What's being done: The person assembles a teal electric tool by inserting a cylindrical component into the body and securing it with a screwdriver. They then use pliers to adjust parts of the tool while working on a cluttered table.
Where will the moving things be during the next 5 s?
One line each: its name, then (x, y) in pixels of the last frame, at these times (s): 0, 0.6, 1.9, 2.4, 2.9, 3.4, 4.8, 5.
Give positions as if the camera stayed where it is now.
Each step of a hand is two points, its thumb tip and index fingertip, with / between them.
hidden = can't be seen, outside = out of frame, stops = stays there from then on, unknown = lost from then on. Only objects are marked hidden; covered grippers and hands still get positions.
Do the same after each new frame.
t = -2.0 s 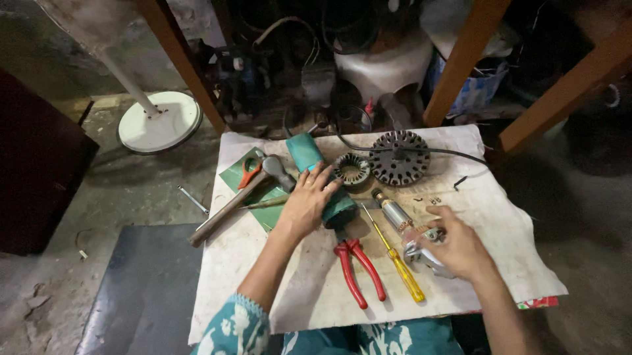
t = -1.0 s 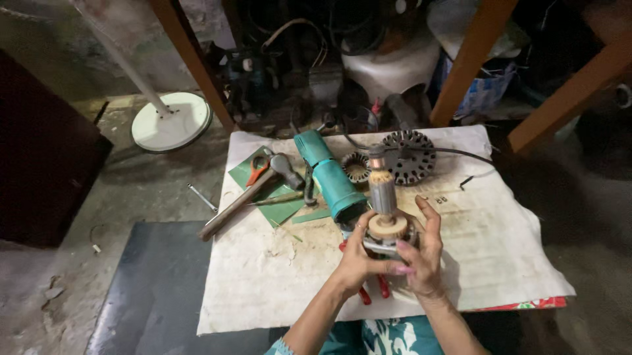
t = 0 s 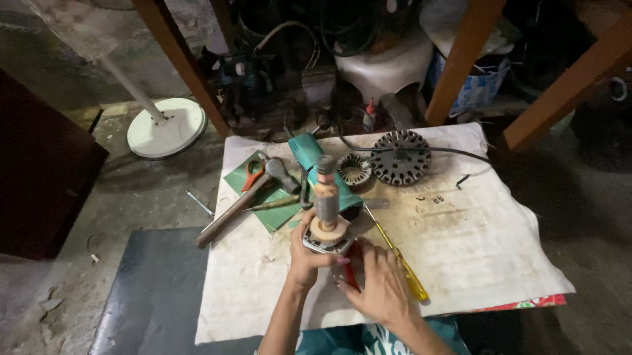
motor armature with silver gear head: (327, 217) (369, 227) (369, 219) (371, 220) (372, 223) (361, 219) (357, 221) (367, 225)
red-handled pliers: (351, 266) (417, 232) hidden (421, 261) stops
left hand: (343, 261)/(332, 211) (374, 272)/(364, 219) (375, 267)/(368, 216) (385, 266)/(365, 217) (385, 261)/(370, 223) (379, 257)/(362, 224) (375, 255)/(357, 227) (384, 262)/(366, 228)
right hand: (344, 284)/(361, 236) (421, 258)/(429, 221) (384, 205)/(372, 179) (369, 206)/(376, 183) (352, 215)/(363, 191) (442, 198)/(388, 192) (424, 199)/(372, 202) (472, 189)/(399, 211)

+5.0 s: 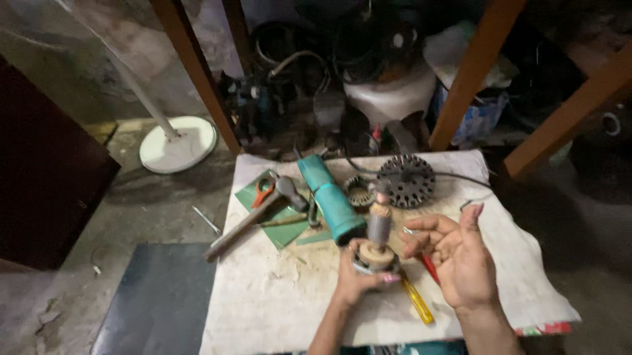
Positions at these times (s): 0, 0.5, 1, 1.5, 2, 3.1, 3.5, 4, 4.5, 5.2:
left hand: (394, 280)/(376, 246) (386, 274)/(372, 245) (388, 274)/(374, 244) (390, 276)/(373, 243) (390, 280)/(375, 245) (399, 242)/(381, 212) (393, 245)/(374, 209) (395, 249)/(376, 213) stops
right hand: (480, 209)/(411, 228) (436, 195)/(400, 199) (417, 194)/(380, 197) (418, 211)/(384, 207) (444, 188)/(415, 188) (405, 197)/(376, 199) (384, 217)/(371, 208) (400, 216)/(370, 206) (406, 210)/(381, 207) (405, 211)/(381, 202)

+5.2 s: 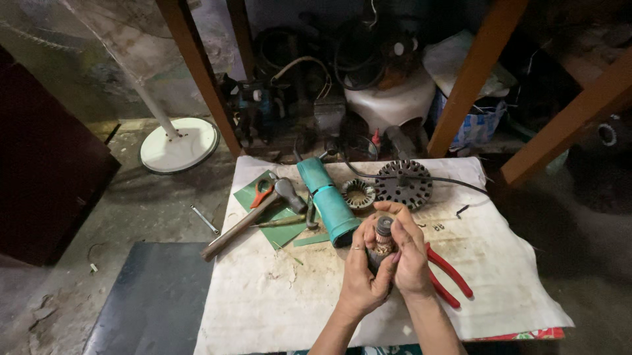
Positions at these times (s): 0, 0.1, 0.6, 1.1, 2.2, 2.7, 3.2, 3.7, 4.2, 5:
right hand: (401, 218)/(378, 209) (406, 213)/(378, 209) (412, 218)/(380, 208) (414, 221)/(379, 206) (391, 224)/(378, 205) (391, 226)/(379, 205) (430, 221)/(383, 205) (436, 220)/(376, 213) (433, 220)/(379, 202) (430, 223)/(387, 207)

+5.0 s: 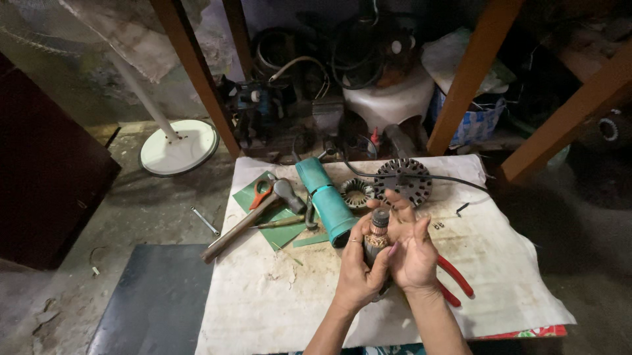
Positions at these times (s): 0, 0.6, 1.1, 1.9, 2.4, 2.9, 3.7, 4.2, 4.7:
motor armature with silver gear head: (376, 250) (355, 248) (361, 248) (372, 245) (376, 243) (375, 242) (380, 245) (402, 306) (383, 283)
teal grinder body: (325, 201) (325, 201) (325, 201) (325, 201) (333, 197) (332, 196) (333, 191) (326, 193) (327, 194)
left hand: (390, 248)/(373, 213) (357, 228)/(348, 216) (356, 230)/(350, 210) (351, 223)/(320, 217) (343, 205)/(299, 195) (352, 196)/(313, 164) (320, 184)/(305, 173) (318, 192)/(302, 179) (321, 193)/(305, 179)
right hand: (431, 221)/(387, 205) (368, 276)/(380, 220) (344, 285)/(378, 242) (368, 270)/(381, 256) (373, 266)/(385, 254) (374, 265)/(384, 252) (385, 268)/(390, 254) (428, 347)/(426, 310) (401, 315)/(401, 284)

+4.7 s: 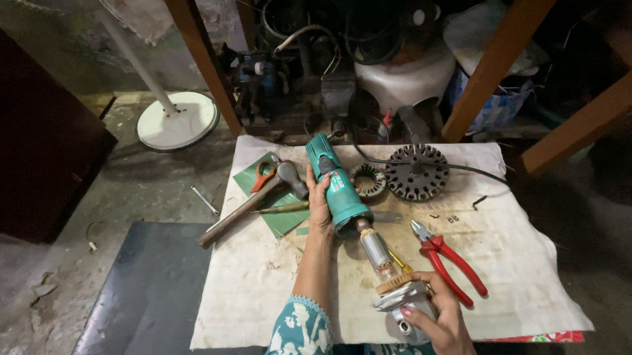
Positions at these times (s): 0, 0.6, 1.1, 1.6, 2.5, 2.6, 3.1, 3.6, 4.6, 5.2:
motor armature with silver gear head: (390, 276) (386, 283) (388, 281) (375, 270) (372, 255) (370, 252) (372, 252) (376, 251) (370, 257) (370, 254)
teal grinder body: (338, 185) (341, 188) (343, 194) stops
left hand: (327, 178)/(309, 161) (332, 180)/(311, 164) (336, 189)/(314, 174) (334, 187)/(316, 170) (335, 191)/(317, 173) (336, 192)/(317, 172) (338, 194)/(317, 172) (337, 202)/(317, 172) (346, 202)/(324, 184) (345, 203)/(323, 184)
right hand: (408, 310)/(408, 278) (401, 318)/(408, 280) (402, 309)/(410, 273) (386, 299)/(397, 261) (370, 264)/(389, 236) (369, 261)/(389, 233) (365, 259)/(388, 231) (371, 256)/(391, 232) (361, 265)/(388, 238) (357, 263)/(389, 241)

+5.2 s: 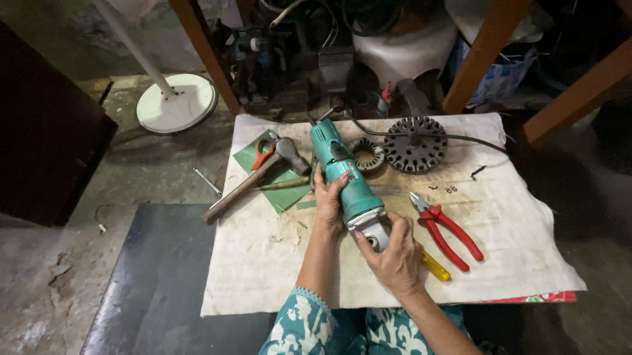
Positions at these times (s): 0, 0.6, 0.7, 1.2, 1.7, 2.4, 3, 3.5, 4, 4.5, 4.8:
motor armature with silver gear head: (370, 227) (372, 228) (371, 228) (369, 231) (368, 228) (369, 227) (370, 227) (374, 219) (362, 212) stops
teal grinder body: (345, 171) (346, 171) (346, 172) (346, 169) (345, 170) (345, 169) (346, 169) (345, 164) (332, 162) stops
yellow screwdriver: (429, 260) (426, 249) (427, 247) (418, 239) stops
left hand: (346, 178)/(323, 160) (347, 179)/(324, 161) (348, 179)/(325, 160) (349, 179)/(326, 159) (350, 176)/(325, 160) (353, 176)/(326, 161) (354, 176)/(325, 161) (354, 191)/(326, 155) (349, 181)/(319, 158) (351, 178)/(320, 156) (355, 184)/(320, 157)
right hand: (358, 236)/(390, 214) (369, 228)/(391, 214) (368, 228)/(391, 214) (353, 243)/(388, 206) (355, 240)/(386, 206) (355, 237)/(387, 205) (354, 235)/(387, 205) (357, 229)/(392, 199) (345, 222)/(379, 192) (344, 219)/(381, 189) (345, 216)/(381, 187)

